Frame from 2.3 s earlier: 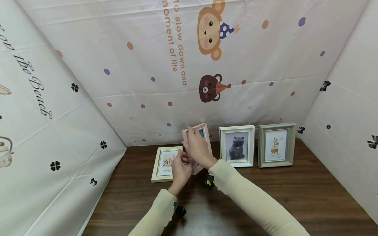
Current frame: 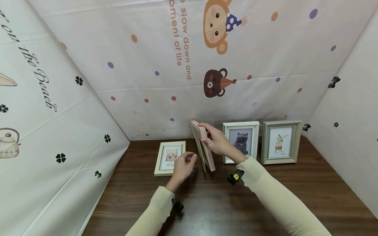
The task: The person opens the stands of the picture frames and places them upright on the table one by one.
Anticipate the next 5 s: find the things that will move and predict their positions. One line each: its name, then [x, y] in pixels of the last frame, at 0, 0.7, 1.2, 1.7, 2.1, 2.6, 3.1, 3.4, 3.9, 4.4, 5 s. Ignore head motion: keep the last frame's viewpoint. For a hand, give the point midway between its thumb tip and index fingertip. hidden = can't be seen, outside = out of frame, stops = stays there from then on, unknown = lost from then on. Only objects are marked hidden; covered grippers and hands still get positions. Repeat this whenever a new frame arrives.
left hand: [197, 156] [201, 150] [203, 152] [203, 152] [201, 153] [197, 152] [196, 154] [196, 153] [199, 149] [206, 154] [204, 156]
right hand: [201, 132] [200, 131] [201, 131] [201, 131] [201, 131] [203, 132] [202, 132] [201, 131] [198, 130] [194, 132] [193, 133]

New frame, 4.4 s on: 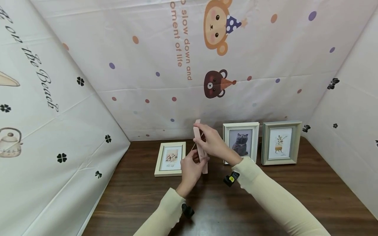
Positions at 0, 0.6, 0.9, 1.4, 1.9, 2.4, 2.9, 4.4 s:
left hand: [206, 155] [204, 157] [201, 157] [194, 155] [189, 155] [188, 155] [188, 150] [193, 149]
right hand: [194, 132] [193, 133] [197, 130] [211, 135] [211, 139] [211, 140] [214, 142] [218, 146]

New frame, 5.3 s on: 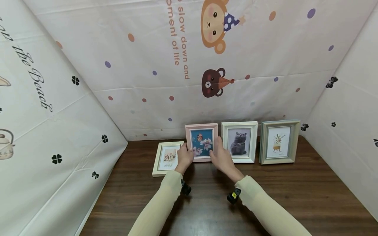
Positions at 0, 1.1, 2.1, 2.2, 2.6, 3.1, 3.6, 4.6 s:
left hand: [192, 147] [187, 147] [181, 152] [180, 153] [175, 155] [169, 155] [164, 155] [155, 158]
right hand: [216, 144] [215, 141] [197, 152] [195, 153] [188, 155] [183, 157] [180, 158] [176, 160]

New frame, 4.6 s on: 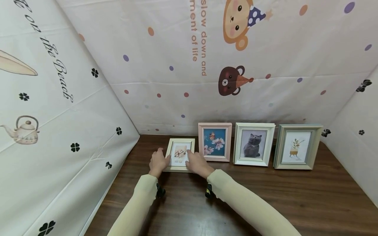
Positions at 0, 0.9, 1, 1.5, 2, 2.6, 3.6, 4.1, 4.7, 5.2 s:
cream picture frame: [180, 155] [179, 154] [180, 154] [179, 154] [177, 149] [174, 140] stops
right hand: [187, 157] [188, 159] [188, 159] [188, 158] [187, 154] [189, 142] [190, 143] [190, 143] [188, 143] [187, 141]

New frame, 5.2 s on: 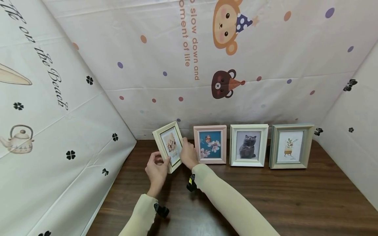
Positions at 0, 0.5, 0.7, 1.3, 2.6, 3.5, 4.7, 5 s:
cream picture frame: [169, 146] [170, 146] [169, 146] [171, 146] [174, 145] [179, 145] stops
left hand: [166, 156] [166, 156] [166, 156] [168, 156] [171, 157] [173, 154] [181, 152] [181, 153]
right hand: [183, 145] [182, 145] [182, 143] [168, 131] [159, 133] [175, 132] [178, 133] [178, 134]

